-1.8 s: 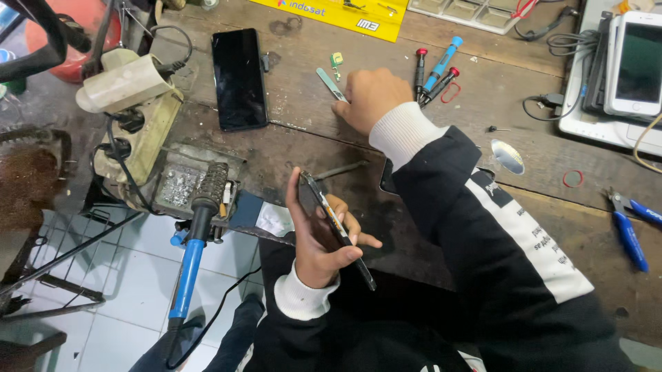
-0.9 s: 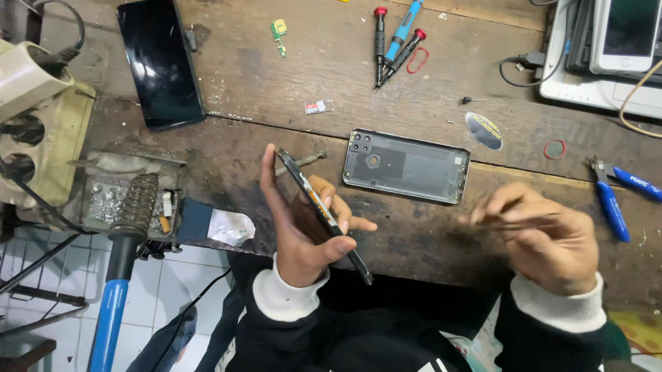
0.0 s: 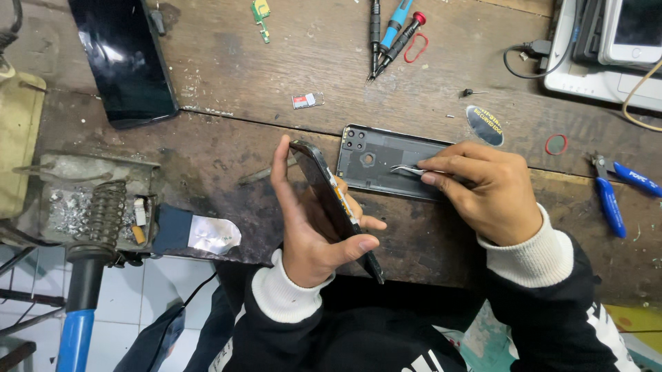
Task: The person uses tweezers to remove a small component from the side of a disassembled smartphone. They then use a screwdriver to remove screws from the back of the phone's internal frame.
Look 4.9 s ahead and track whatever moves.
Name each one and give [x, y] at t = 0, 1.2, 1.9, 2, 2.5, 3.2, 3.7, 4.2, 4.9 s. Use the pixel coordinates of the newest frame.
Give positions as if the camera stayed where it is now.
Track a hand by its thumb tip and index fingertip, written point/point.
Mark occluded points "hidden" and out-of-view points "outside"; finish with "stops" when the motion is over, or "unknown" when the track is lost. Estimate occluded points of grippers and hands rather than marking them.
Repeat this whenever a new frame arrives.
black smartphone without back cover: [336, 210] [343, 212] [444, 121] [459, 104] [444, 124] [449, 132] [460, 133] stops
curved metal tweezers: [426, 174] [451, 174] [526, 149] [543, 133] [504, 152] [506, 158] [506, 153] [505, 152] [501, 163]
left hand: [374, 236]/[282, 142] [381, 241]/[289, 144] [490, 176]/[408, 6] [505, 156]/outside [484, 168]/[414, 25] [485, 186]/[432, 30] [489, 193]/[444, 34] stops
right hand: [422, 173]/[421, 168] [463, 180]/[451, 169] [534, 152]/[526, 133] [552, 139]/[549, 116] [508, 155]/[512, 137] [511, 162]/[511, 144] [510, 159]/[514, 139] [509, 159]/[513, 139] [507, 169]/[505, 146]

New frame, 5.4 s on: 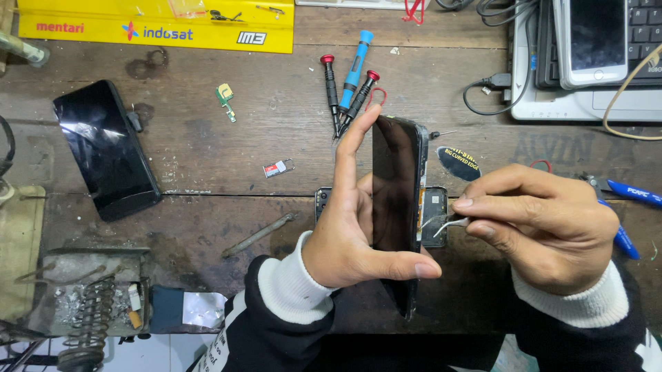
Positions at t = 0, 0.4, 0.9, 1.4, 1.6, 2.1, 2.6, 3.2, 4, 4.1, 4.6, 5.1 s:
black smartphone without back cover: [399, 210] [399, 210] [398, 208] [398, 207] [397, 207] [400, 208] [400, 208] [398, 208] [404, 214] [407, 215] [419, 217] [420, 215]
curved metal tweezers: [462, 220] [465, 219] [467, 218] [469, 217] [469, 217] [469, 217] [468, 219] [463, 224] [536, 231] [548, 235] [526, 242] [518, 247]
left hand: [433, 268]/[375, 110] [433, 268]/[374, 111] [432, 262]/[373, 110] [431, 254]/[374, 111] [430, 253]/[374, 110] [431, 251]/[378, 112] [430, 251]/[379, 111] [420, 245]/[384, 114] [431, 262]/[383, 117] [434, 262]/[387, 120] [447, 258]/[402, 126] [449, 257]/[404, 125]
right hand: [469, 223]/[464, 203] [469, 224]/[468, 204] [472, 223]/[472, 203] [469, 222]/[476, 205] [471, 222]/[478, 205] [474, 220]/[476, 202] [472, 221]/[473, 204] [469, 228]/[466, 207] [504, 250]/[480, 198] [479, 246]/[478, 205] [452, 237]/[448, 239] [447, 239]/[446, 237]

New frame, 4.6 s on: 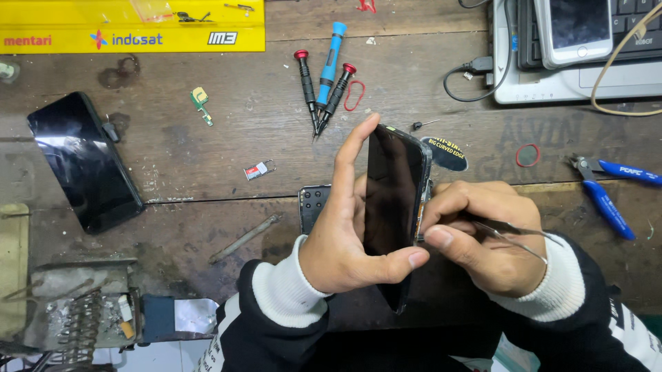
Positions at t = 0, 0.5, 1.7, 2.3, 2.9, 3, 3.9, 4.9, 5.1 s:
curved metal tweezers: [504, 231] [496, 237] [495, 238] [492, 237] [490, 234] [491, 234] [495, 237] [494, 249] [494, 250]
right hand: [429, 231]/[428, 232] [424, 233]/[425, 231] [425, 233]/[426, 237] [424, 230]/[428, 234] [430, 229]/[429, 236] [429, 229]/[431, 236] [433, 231]/[425, 233] [419, 242]/[421, 231] [414, 240]/[423, 229]

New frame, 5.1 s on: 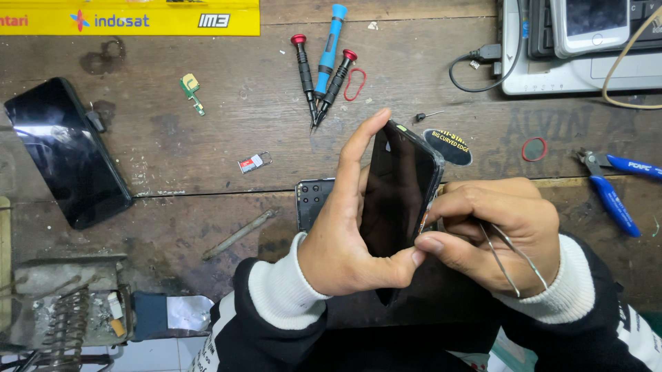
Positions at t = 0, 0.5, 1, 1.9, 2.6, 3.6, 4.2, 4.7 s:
black smartphone without back cover: [397, 207] [394, 204] [396, 206] [389, 212] [389, 212] [374, 192] [366, 196] [385, 195]
curved metal tweezers: [502, 250] [500, 253] [500, 244] [521, 245] [459, 268] [479, 201] [482, 204] [489, 235]
left hand: [424, 251]/[384, 113] [423, 246]/[383, 112] [425, 249]/[384, 112] [410, 252]/[363, 107] [413, 249]/[364, 109] [416, 240]/[318, 101] [413, 262]/[300, 115] [411, 239]/[330, 117]
right hand: [417, 239]/[426, 226] [414, 234]/[424, 224] [423, 239]/[426, 229] [452, 206]/[452, 183] [427, 219]/[414, 207] [507, 210]/[454, 173] [448, 217]/[433, 182] [435, 232]/[415, 212]

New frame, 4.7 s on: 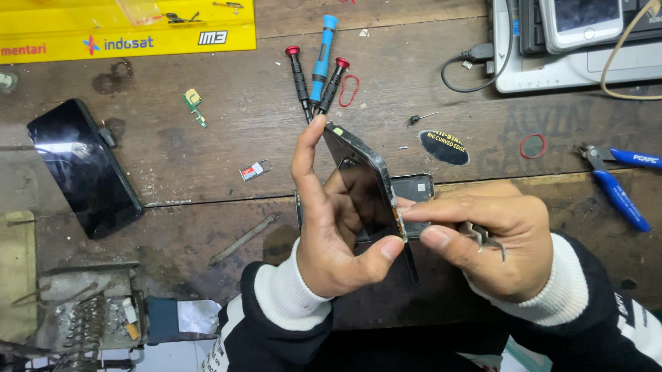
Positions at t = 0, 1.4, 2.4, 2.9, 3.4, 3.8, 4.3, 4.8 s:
left hand: [398, 241]/[320, 125] [404, 238]/[307, 138] [406, 236]/[306, 151] stops

